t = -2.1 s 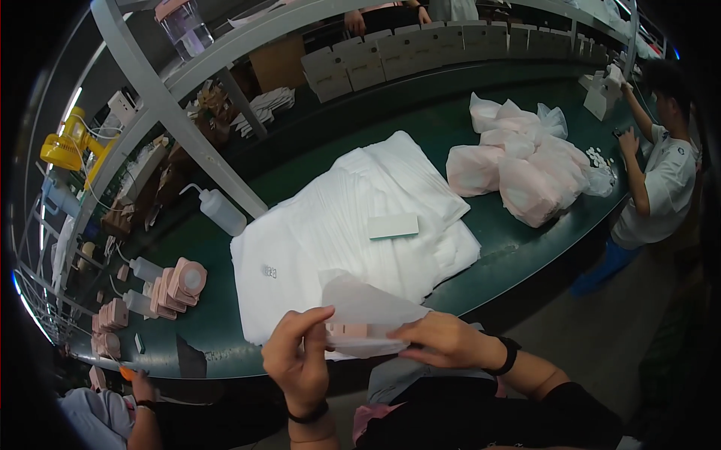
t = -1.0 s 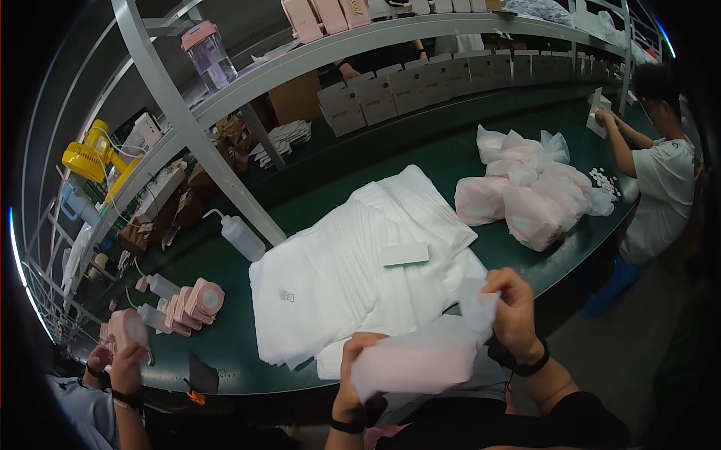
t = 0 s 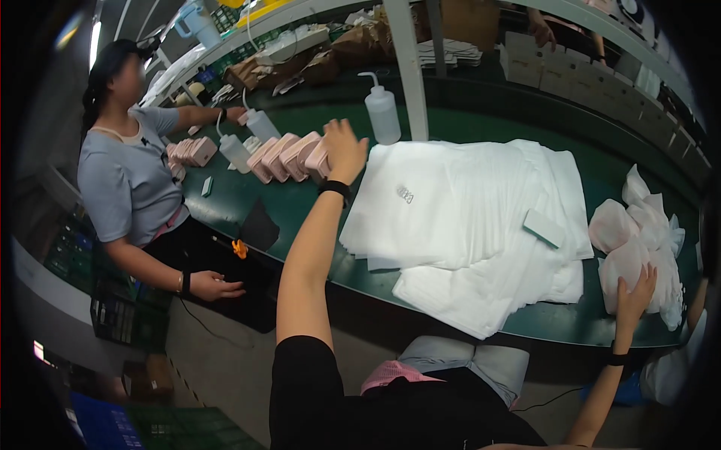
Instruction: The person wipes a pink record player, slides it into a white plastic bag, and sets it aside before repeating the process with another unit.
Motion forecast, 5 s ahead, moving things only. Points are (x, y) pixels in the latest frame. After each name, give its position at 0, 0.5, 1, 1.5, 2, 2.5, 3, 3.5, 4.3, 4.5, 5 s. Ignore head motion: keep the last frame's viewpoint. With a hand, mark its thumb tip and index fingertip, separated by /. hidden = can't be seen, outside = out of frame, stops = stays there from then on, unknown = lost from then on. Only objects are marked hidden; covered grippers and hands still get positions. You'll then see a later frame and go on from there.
pink record player: (327, 156) (359, 191) (505, 294) (561, 286) (613, 291) (540, 291) (553, 339) (530, 331) (539, 322) (525, 320) (531, 301)
white plastic bag: hidden hidden hidden (433, 216) (459, 221) (487, 246) (503, 284) (479, 282) (493, 281) (493, 293) (512, 282)
left hand: (362, 137)/(346, 120) (331, 206)/(344, 183) (454, 297)/(447, 265) (441, 279)/(435, 245) (451, 275)/(456, 264) (504, 310)/(502, 308) (484, 288)/(482, 281) (502, 323)/(499, 317) (501, 329)/(499, 326) (521, 367)/(529, 362) (502, 371)/(517, 365)
right hand: (629, 280)/(648, 262) (626, 306)/(642, 292) (514, 343)/(523, 294) (576, 326)/(552, 304) (581, 328)/(580, 313) (549, 328)/(526, 302) (574, 360)/(553, 334) (537, 365)/(549, 335) (550, 348)/(541, 325) (522, 364)/(542, 325) (527, 328)/(551, 285)

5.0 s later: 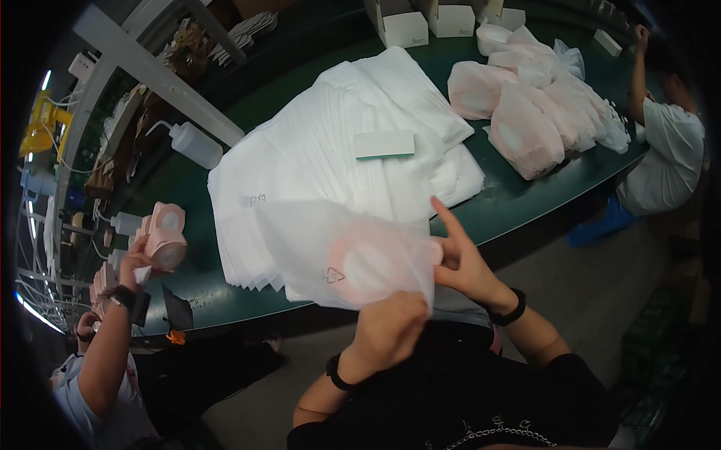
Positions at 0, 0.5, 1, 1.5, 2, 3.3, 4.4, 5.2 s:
pink record player: (381, 264) (353, 345) (415, 329) (398, 343) (465, 236) (546, 129) stops
white plastic bag: (349, 254) (349, 328) (427, 333) (397, 343) (456, 237) (546, 127) stops
pink record player: hidden (179, 227) (179, 227) (179, 227) (179, 227) (307, 273) (515, 141) (468, 207)
left hand: (430, 324)/(435, 317) (270, 359)/(264, 352) (415, 312)/(428, 300) (377, 363)/(364, 314) (389, 255)/(366, 210) (285, 287)/(244, 256) (331, 270)/(320, 242) (312, 246)/(311, 246)
right hand: (428, 267)/(437, 200) (381, 352)/(370, 344) (448, 361)/(450, 352) (421, 296)/(408, 277) (494, 239)/(489, 209) (385, 281)/(375, 188) (540, 183)/(498, 160) (516, 237)/(483, 210)

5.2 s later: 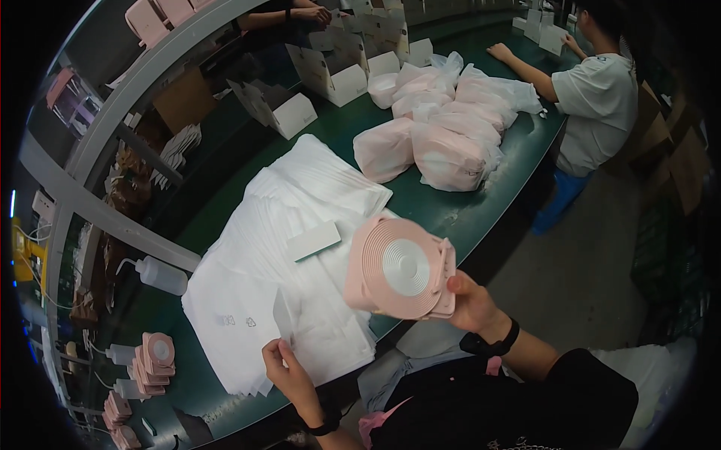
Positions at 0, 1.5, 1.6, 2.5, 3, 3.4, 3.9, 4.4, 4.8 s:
pink record player: (401, 270) (393, 321) (387, 325) (321, 394) (342, 386) (399, 387) (427, 310) (437, 162) (428, 178)
white plastic bag: (246, 321) (314, 308) (311, 316) (311, 376) (351, 347) (405, 384) (431, 304) (433, 161) (428, 175)
pink record player: hidden hidden hidden hidden hidden hidden (154, 362) (162, 373) (198, 373)
left hand: (286, 344)/(286, 345) (367, 335)/(360, 330) (369, 335)/(362, 330) (297, 443)/(286, 420) (318, 365)/(300, 343) (380, 409)/(366, 376) (387, 333)/(363, 296) (164, 337)/(143, 335) (204, 385)/(181, 368)
right hand: (455, 277)/(419, 264) (418, 320)/(407, 292) (417, 324)/(406, 295) (356, 405)/(344, 403) (368, 419)/(352, 412) (411, 339)/(400, 334) (457, 315)/(440, 285) (446, 160)/(456, 125) (496, 203)/(503, 179)

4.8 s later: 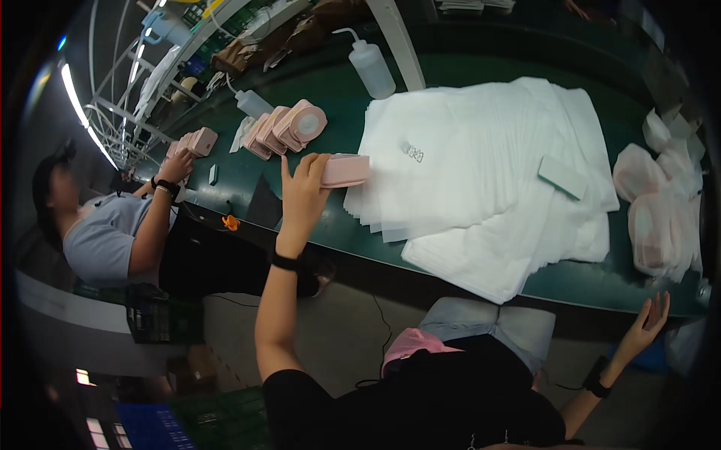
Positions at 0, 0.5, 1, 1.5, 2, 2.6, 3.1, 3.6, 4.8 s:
pink record player: (342, 171) (537, 261) (554, 271) (550, 279) (544, 292) (535, 272) (552, 280) (650, 284) (582, 274)
white plastic bag: hidden hidden hidden hidden hidden hidden (414, 174) (414, 174) (497, 258)
left hand: (328, 184)/(325, 154) (483, 261)/(468, 223) (524, 320)/(500, 239) (518, 315)/(507, 250) (531, 328)/(518, 274) (482, 257)/(498, 248) (484, 268)/(506, 255) (444, 216)/(449, 195) (490, 237)/(497, 245)
right hand: (650, 301)/(666, 293) (540, 319)/(553, 265) (554, 316)/(569, 278) (546, 326)/(575, 271) (520, 325)/(559, 280) (533, 335)/(553, 274) (551, 311)/(559, 275) (617, 298)/(605, 275) (607, 300)/(584, 273)

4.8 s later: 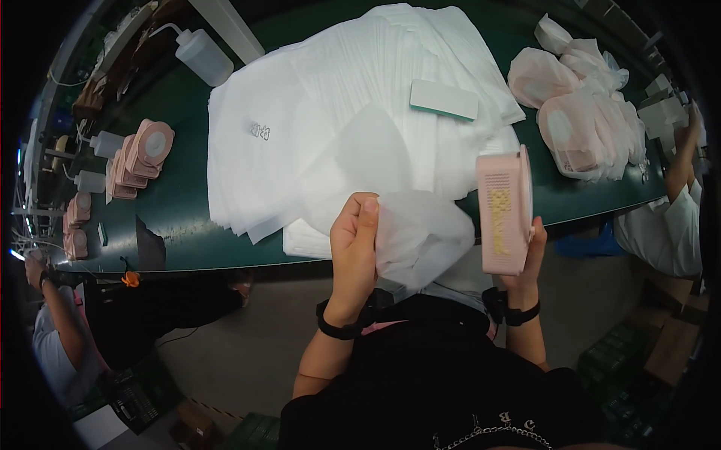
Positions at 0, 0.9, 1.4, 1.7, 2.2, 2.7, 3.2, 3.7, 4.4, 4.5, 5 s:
pink record player: (505, 211) (439, 214) (438, 232) (411, 253) (487, 304) (471, 262) (453, 277) (547, 142) (598, 137) stops
white plastic bag: (394, 214) (402, 186) (421, 215) (406, 227) (492, 292) (472, 258) (457, 277) (544, 140) (598, 135) stops
pink record player: (151, 145) (151, 145) (151, 145) (151, 145) (151, 145) (151, 145) (151, 145) (151, 145) (156, 140) (153, 146) (177, 147)
left hand: (370, 199)/(384, 205) (450, 282)/(463, 270) (486, 290)/(502, 281) (365, 216)/(365, 211) (429, 239)/(428, 192) (411, 245)/(420, 213) (457, 289)/(456, 244) (375, 259)/(376, 228) (158, 125)/(137, 118) (156, 135)/(137, 124) (172, 169)/(152, 142)
right hand: (542, 221)/(505, 198) (478, 233)/(459, 209) (448, 253)/(445, 216) (447, 290)/(432, 266) (497, 306)/(503, 296) (535, 286)/(540, 269) (486, 287)/(463, 259) (548, 163)/(576, 139) (591, 161)/(612, 137) (571, 186)/(593, 162) (474, 222)/(479, 188)

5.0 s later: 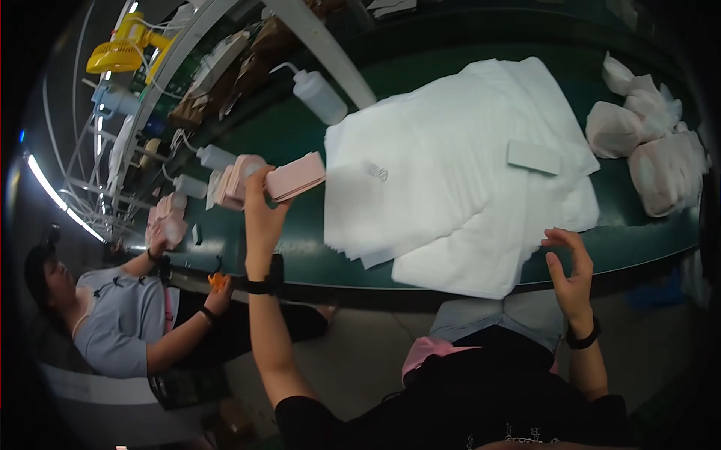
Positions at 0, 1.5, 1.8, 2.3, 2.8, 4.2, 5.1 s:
pink record player: (295, 178) (565, 246) (585, 233) (573, 238) (510, 258) (514, 269) (557, 363)
white plastic bag: (389, 186) (389, 186) (389, 186) (402, 194) (442, 217) (462, 243) (502, 332)
left hand: (289, 196)/(272, 170) (449, 257)/(433, 221) (423, 253)/(411, 225) (428, 250)/(423, 241) (491, 268)/(494, 268) (526, 291)/(525, 283) (453, 267)/(451, 228)
right hand: (547, 262)/(553, 231) (571, 265)/(526, 260) (581, 258)/(542, 252) (601, 275)/(591, 240) (559, 285)/(529, 257) (538, 300)/(539, 268) (508, 344)/(505, 333)

